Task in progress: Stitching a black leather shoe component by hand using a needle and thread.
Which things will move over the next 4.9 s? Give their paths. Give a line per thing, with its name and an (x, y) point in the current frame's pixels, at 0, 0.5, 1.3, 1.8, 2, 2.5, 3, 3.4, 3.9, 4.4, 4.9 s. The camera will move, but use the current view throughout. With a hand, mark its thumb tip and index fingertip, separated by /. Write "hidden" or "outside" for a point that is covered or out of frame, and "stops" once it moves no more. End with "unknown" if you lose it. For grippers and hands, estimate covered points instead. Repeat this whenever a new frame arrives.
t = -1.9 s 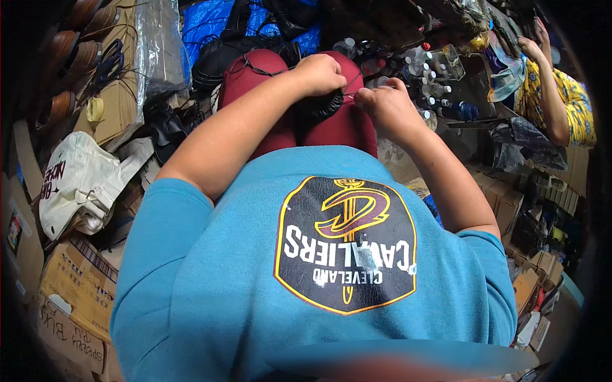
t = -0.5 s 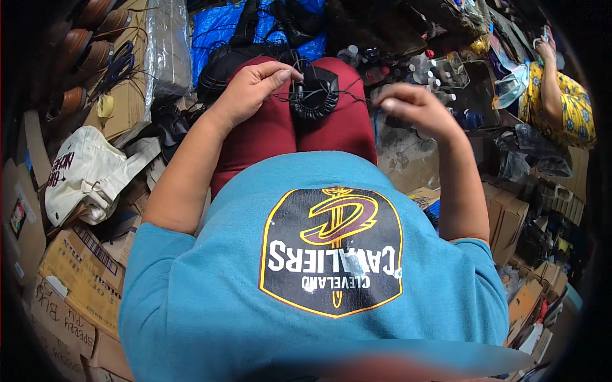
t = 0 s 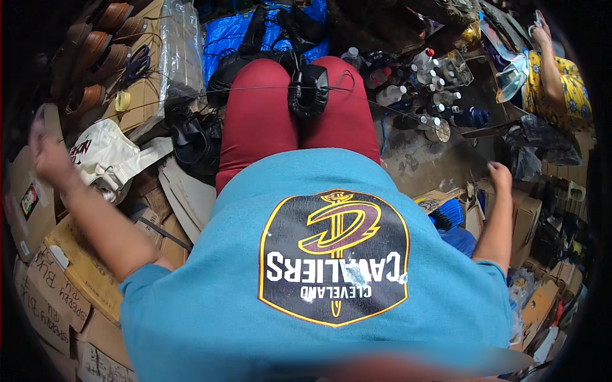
black leather shoe upper: (309, 90) (309, 90) (309, 90) (320, 98) (320, 99) (319, 103) (319, 105) (313, 103) (310, 90) stops
steel sewing needle: hidden (358, 100) (396, 92) (345, 87) (343, 94) (341, 101) (338, 101) (334, 102) (366, 68) (347, 92) (354, 80)
long black thread: (258, 88) (344, 90) (273, 90) (355, 98) (354, 102) (351, 113) (341, 104) (333, 97) (290, 73) stops
left hand: (41, 122)/(40, 108) (301, 94)/(295, 96) (166, 82)/(164, 83) (331, 91)/(331, 87) (332, 93)/(333, 91) (327, 99)/(335, 95) (324, 104)/(335, 101) (328, 97)/(332, 89) (274, 63)/(275, 62) (269, 43)/(288, 61) (275, 43)/(291, 62)
right hand: (488, 164)/(490, 163) (356, 100)/(362, 101) (396, 97)/(391, 96) (352, 89)/(351, 83) (348, 96)/(346, 92) (351, 108)/(345, 99) (353, 106)/(347, 105) (339, 102)/(340, 104) (379, 57)/(370, 69) (351, 90)/(347, 82) (352, 75)/(350, 83)

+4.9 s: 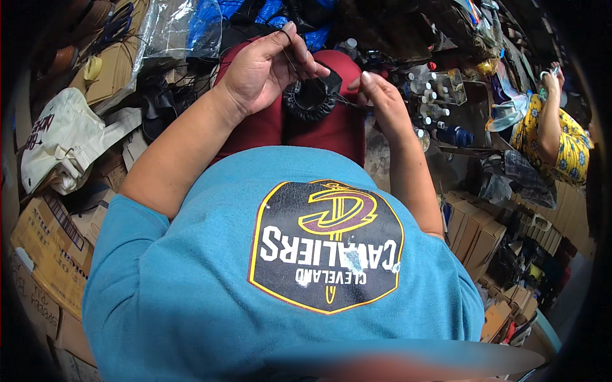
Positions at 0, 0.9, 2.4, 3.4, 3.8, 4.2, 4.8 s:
black leather shoe upper: (313, 94) (313, 94) (313, 94) (324, 94) (313, 100) (313, 105) (308, 106)
steel sewing needle: (358, 84) hidden hidden hidden hidden (340, 120) (335, 110)
long black thread: (291, 57) (288, 57) (267, 75) (251, 66) (350, 130) (240, 60) (344, 131)
left hand: (285, 26)/(299, 54) (280, 24)/(290, 52) (230, 70)/(242, 49) (304, 131)/(305, 116) (312, 77)/(315, 70) (332, 100)/(327, 93) (319, 95)/(330, 95)
right hand: (357, 80)/(352, 86) (372, 104)/(372, 87) (422, 84)/(426, 69) (360, 87)/(358, 91) (436, 109)/(433, 106) (343, 125)/(351, 134) (348, 118)/(343, 111)

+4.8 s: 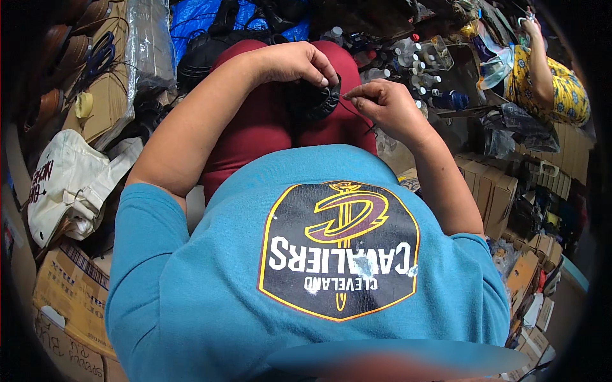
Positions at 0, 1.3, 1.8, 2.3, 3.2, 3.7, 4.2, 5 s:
steel sewing needle: (342, 96) (339, 90) (330, 92) (330, 94) stops
long black thread: (356, 115) (355, 109) (236, 65) (242, 66) (234, 71) (234, 72) (236, 70) (239, 69)
left hand: (324, 85)/(333, 84) (327, 91)/(335, 86) (302, 68)/(321, 60) (302, 99)/(304, 94) (302, 93)/(314, 89) (298, 95)/(314, 92) (300, 99)/(316, 95) (313, 105)/(318, 96)
right hand: (356, 102)/(350, 96) (352, 95)/(344, 91) (346, 99)/(344, 93) (352, 113)/(340, 98) (359, 104)/(338, 95) (353, 99)/(339, 95) (351, 102)/(337, 96) (346, 111)/(336, 99)

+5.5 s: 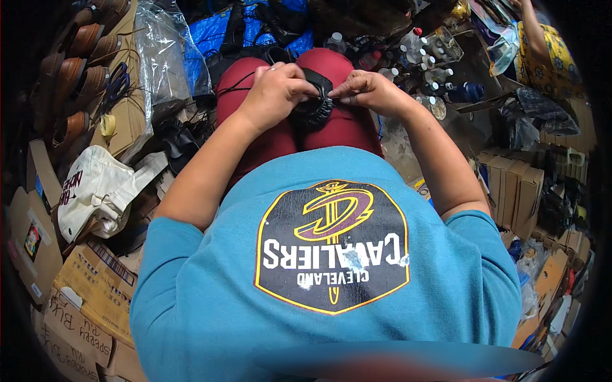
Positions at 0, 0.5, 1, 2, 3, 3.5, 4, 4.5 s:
black leather shoe upper: (315, 99) (315, 101) (317, 96) (307, 97) (307, 97) (307, 106) (310, 108) (310, 113)
steel sewing needle: (324, 97) (325, 101) (297, 98) (236, 97) hidden hidden hidden hidden
steel sewing needle: (325, 101) (334, 98) (343, 96) (382, 97) (462, 144) (331, 90) (333, 100) (378, 105)
long black thread: (235, 84) (241, 83) (242, 82) (268, 96) (253, 101) (338, 104) (234, 79) (238, 78)
left hand: (306, 98)/(313, 95) (317, 104)/(316, 96) (312, 97)/(314, 94) (228, 99)/(229, 98) (90, 118)/(86, 100) (316, 100)/(316, 89) (317, 106)/(327, 95) (316, 102)/(326, 92)
right hand: (344, 104)/(332, 97) (331, 102)/(333, 99) (358, 116)/(362, 109) (393, 102)/(391, 97) (460, 145)/(458, 138) (343, 90)/(339, 83) (345, 107)/(339, 101) (338, 104)/(330, 101)

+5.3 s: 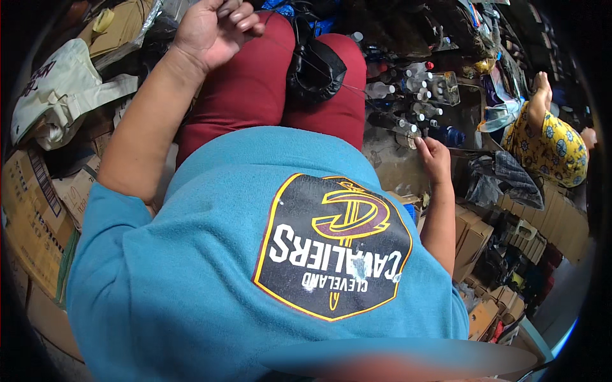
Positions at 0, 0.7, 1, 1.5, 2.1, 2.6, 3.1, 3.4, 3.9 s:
black leather shoe upper: (317, 72) (317, 72) (313, 71) (311, 58) (302, 49) (293, 61) stops
steel sewing needle: (411, 137) hidden hidden hidden hidden (333, 48) (319, 59) stops
long black thread: (304, 61) (273, 58) (227, 61) (223, 58) (233, 43) (329, 67) (336, 85) (339, 90) hidden
left hand: outside/(219, 9) (240, 61)/(243, 49) (289, 95)/(289, 85) (287, 85)/(287, 72) (292, 82)/(290, 76) (312, 49)/(309, 46) (307, 49)/(314, 50) (306, 49)/(314, 51) (304, 55)/(316, 54)
right hand: (415, 141)/(421, 151) (408, 90)/(411, 67) (322, 75)/(334, 64) (322, 63)/(332, 70) (316, 55)/(328, 53) (341, 58)/(344, 64) (335, 63)/(328, 57) (330, 68)/(324, 60) (331, 63)/(323, 56)

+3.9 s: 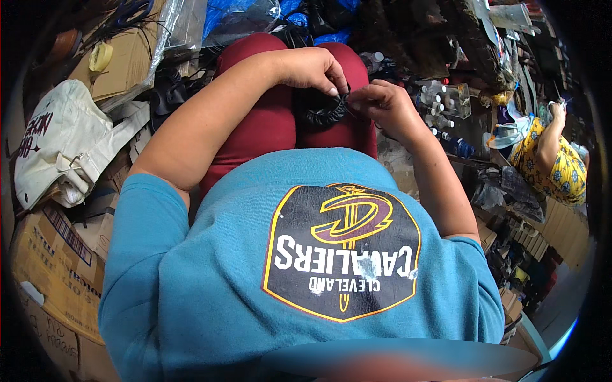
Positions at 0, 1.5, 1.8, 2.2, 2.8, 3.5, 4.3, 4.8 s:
black leather shoe upper: (320, 102) (331, 95) (331, 95) (331, 97) (327, 99) (331, 100) (336, 106) (331, 97)
steel sewing needle: hidden (335, 99) (336, 99) (343, 96) (337, 94) (342, 105) (372, 108) hidden
long black thread: hidden (256, 60) (256, 60) (259, 55) (256, 57) (263, 63) (269, 60) (259, 57)
left hand: (334, 96)/(344, 92) (314, 98)/(330, 96) (317, 99)/(329, 98) (329, 93)/(338, 92) (328, 92)/(332, 90) (336, 106)/(338, 97) (358, 102)/(330, 99) (328, 97)/(330, 92)
right hand: (361, 105)/(353, 97) (365, 107)/(353, 100) (365, 107)/(353, 101) (361, 106)/(350, 99) (358, 105)/(348, 96) (351, 109)/(348, 102) (399, 104)/(401, 104) (366, 110)/(361, 104)

